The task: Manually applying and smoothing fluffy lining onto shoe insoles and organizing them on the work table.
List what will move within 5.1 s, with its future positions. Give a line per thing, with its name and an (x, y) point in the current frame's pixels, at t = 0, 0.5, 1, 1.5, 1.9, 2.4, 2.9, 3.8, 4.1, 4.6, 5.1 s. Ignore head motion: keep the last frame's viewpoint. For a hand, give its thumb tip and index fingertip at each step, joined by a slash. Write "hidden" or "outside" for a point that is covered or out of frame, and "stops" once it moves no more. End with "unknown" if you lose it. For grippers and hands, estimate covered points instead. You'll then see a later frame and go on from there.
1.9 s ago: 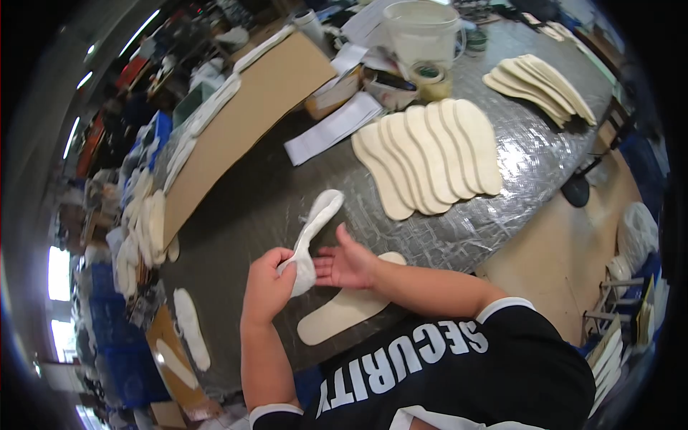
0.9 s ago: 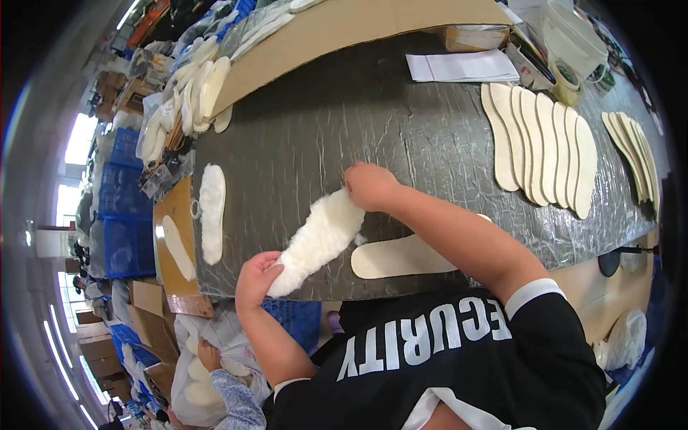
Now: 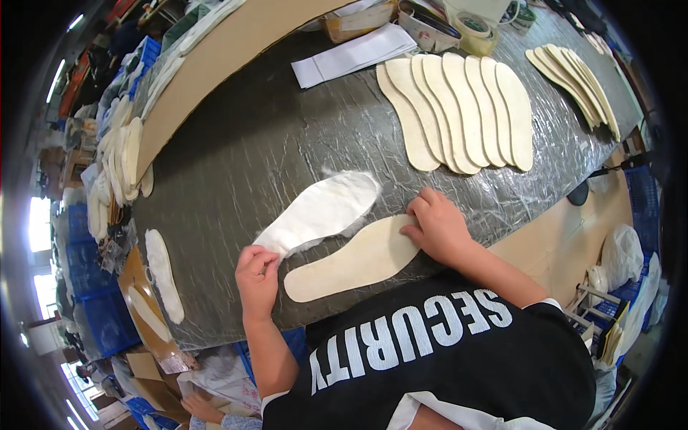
white fluffy lining: (317, 214) (314, 216) (325, 205) (358, 215) (362, 216) (362, 216) (362, 215) (306, 190) (292, 208) (289, 205) (257, 231)
cream felt insole: (355, 263) (355, 288) (353, 299) (305, 226) (303, 233) (302, 232) (305, 230) (323, 229) (321, 235) (318, 228) (316, 209)
left hand: (276, 263)/(274, 257) (282, 275)/(269, 264) (329, 344)/(341, 298) (313, 260)/(288, 216) (315, 263)/(294, 219) (313, 263)/(293, 219) (312, 261)/(296, 218) (332, 263)/(311, 211) (278, 268)/(270, 251) (279, 253)/(272, 242) (254, 238)/(257, 233)
right hand: (406, 231)/(413, 215) (416, 262)/(413, 260) (398, 268)/(372, 242) (384, 207)/(365, 197) (383, 210)/(362, 199) unknown

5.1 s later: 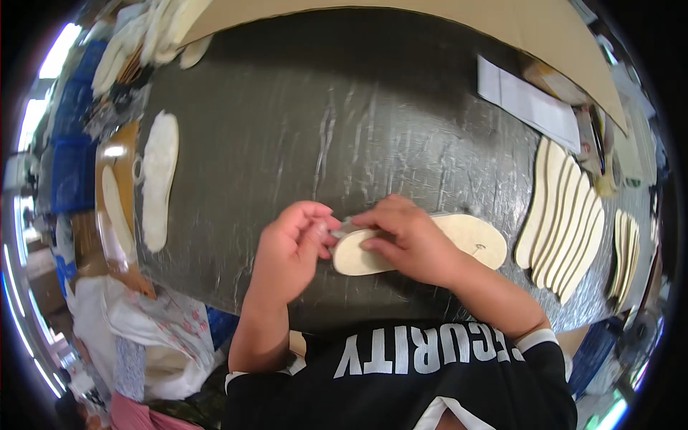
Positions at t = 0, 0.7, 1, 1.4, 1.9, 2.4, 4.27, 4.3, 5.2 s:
white fluffy lining: (344, 228) (357, 237) (358, 235) (356, 252) (358, 252) (356, 253) (385, 248) (385, 248) (373, 220)
cream felt insole: (425, 244) (410, 249) (411, 247) (412, 247) (414, 248) (414, 250) (431, 268) stops
left hand: (325, 224)/(328, 216) (336, 241)/(340, 246) (337, 240)/(339, 243) (344, 251)/(344, 251) (346, 250)/(353, 250) (347, 248)/(354, 245) (368, 266)/(363, 259) (367, 263)/(362, 257) (347, 248)/(332, 224)
right hand: (369, 249)/(359, 223) (381, 236)/(382, 227) (381, 235)/(382, 229) (383, 231)/(383, 225) (385, 233)/(384, 227) (383, 239)/(382, 230) (375, 240)/(383, 242) (374, 240)/(382, 242) (383, 228)/(390, 228)

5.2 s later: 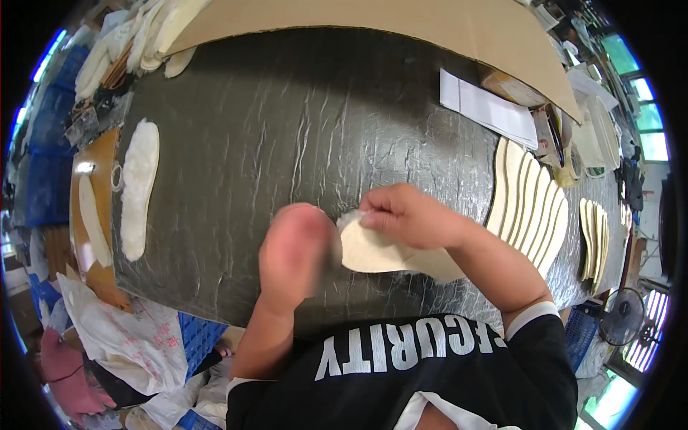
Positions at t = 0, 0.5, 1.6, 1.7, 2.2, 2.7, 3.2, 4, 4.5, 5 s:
white fluffy lining: (349, 218) (396, 293) (332, 276) (338, 277) (355, 283) (345, 263) (363, 262) (156, 168) stops
cream felt insole: (403, 255) (410, 284) (366, 281) (365, 280) (386, 285) (364, 276) hidden hidden hidden hidden
left hand: (327, 243)/(313, 220) (372, 296)/(357, 264) (330, 270)/(323, 269) (330, 275)/(323, 276) (318, 294)/(311, 287) (291, 260)/(293, 254) (366, 296)/(371, 239) (254, 212)/(251, 183) (501, 286)/(517, 273) (523, 263)/(524, 250)
right hand: (359, 224)/(365, 226) (355, 233)/(346, 245) (364, 298)/(379, 282) (369, 297)/(381, 279) (392, 307)/(397, 274) (398, 275)/(405, 244) (371, 310)/(379, 238) (497, 265)/(518, 243) (539, 263)/(540, 259) unknown

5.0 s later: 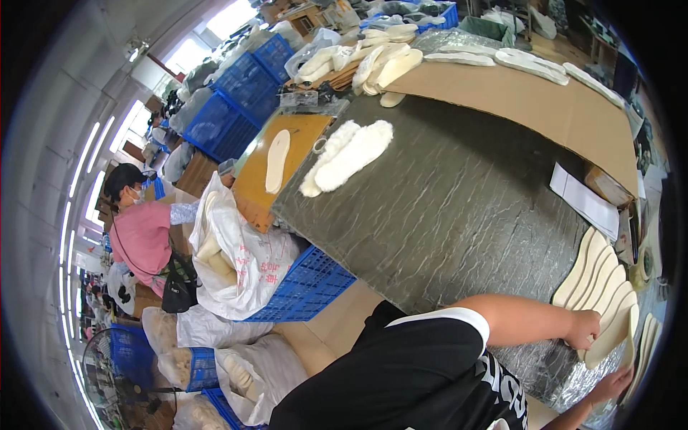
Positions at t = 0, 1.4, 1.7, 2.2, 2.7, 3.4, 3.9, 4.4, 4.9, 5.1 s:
cream felt insole: (611, 335) (466, 277) stops
large brown cardboard sheet: (532, 105) (532, 105) (532, 105) (535, 119) (537, 136) (521, 173) (564, 107) (566, 66) (657, 251) hidden
white fluffy lining: (593, 85) (593, 85) (593, 85) (593, 85) (593, 85) (610, 128) (601, 164) (587, 198) stops
white fluffy lining: (531, 69) (531, 69) (531, 69) (531, 69) (531, 69) (524, 95) (518, 125) (511, 152) stops
white fluffy lining with pink mark: (534, 59) (534, 59) (534, 59) (534, 59) (534, 59) (534, 85) (525, 108) (517, 128) stops
white fluffy lining: (459, 59) (459, 59) (459, 59) (459, 59) (459, 59) (420, 64) (419, 79) (418, 93) stops
white fluffy lining: (466, 49) (466, 49) (466, 49) (466, 49) (466, 49) (459, 66) (456, 87) (452, 108) stops
left hand: (579, 357)/(585, 347) (413, 252)/(421, 252) (405, 187)/(408, 187) (477, 117)/(475, 106) (473, 132)/(491, 119) (404, 150)/(436, 136) (398, 11)/outside unknown

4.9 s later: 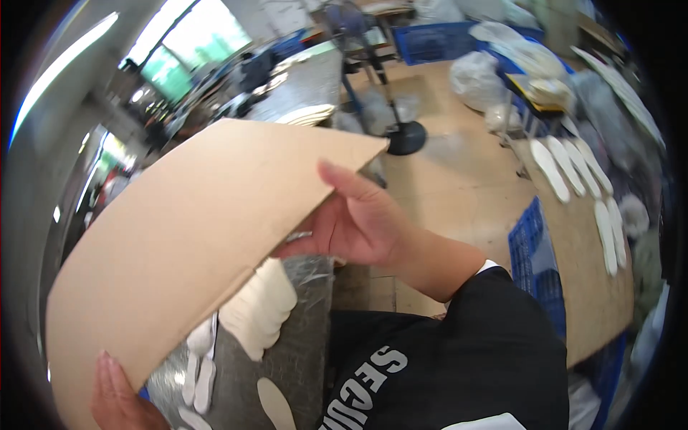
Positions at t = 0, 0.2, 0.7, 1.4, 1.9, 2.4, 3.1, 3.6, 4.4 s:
large brown cardboard sheet: (188, 247) (254, 188) (504, 83) (501, 95) (391, 155) (389, 185) hidden hidden hidden
white fluffy lining: (200, 339) (200, 339) (200, 339) (200, 339) (200, 339) (200, 339) (200, 339) (186, 301) (250, 400)
left hand: (111, 385)/(104, 361) (164, 321)/(166, 294) (233, 293)/(230, 278) (242, 342)/(233, 326) (254, 390)/(242, 379) (263, 409)/(255, 404) (193, 346)/(187, 340) (204, 340)/(199, 336) (255, 427)/(246, 417)
right hand: (321, 159)/(273, 169) (418, 179)/(392, 161) (588, 191)/(591, 175) (491, 141)/(494, 134) (385, 191)/(389, 175) (377, 199)/(381, 183) (238, 341)/(223, 338) (185, 286)/(171, 276) (237, 374)/(236, 368)

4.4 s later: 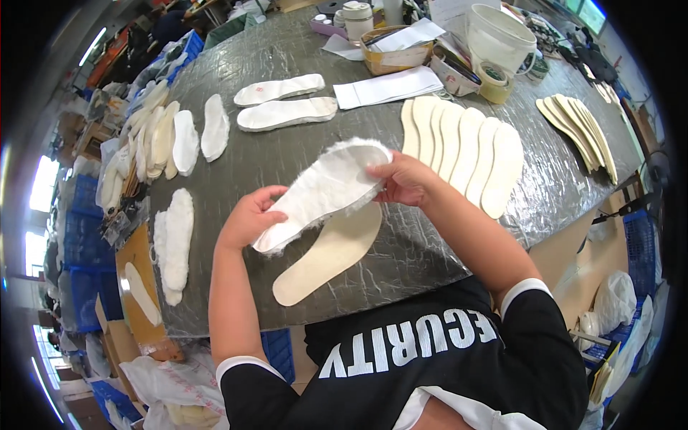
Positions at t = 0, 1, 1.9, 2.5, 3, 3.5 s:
cream felt insole: (328, 255) (348, 285) (267, 281) (281, 262) (337, 252) (333, 250)
white fluffy lining: (323, 191) (310, 215) (303, 202) (354, 240) (382, 242) (378, 246)
left hand: (287, 218)/(292, 196) (269, 241)/(269, 239) (273, 320)/(287, 288) (283, 309)/(255, 266) (337, 287)/(319, 248) (342, 278)/(321, 243)
right hand: (366, 166)/(363, 155) (386, 250)/(382, 241) (347, 218)/(340, 210) (393, 269)/(393, 263) (404, 241)/(392, 227) (403, 245)/(388, 229)

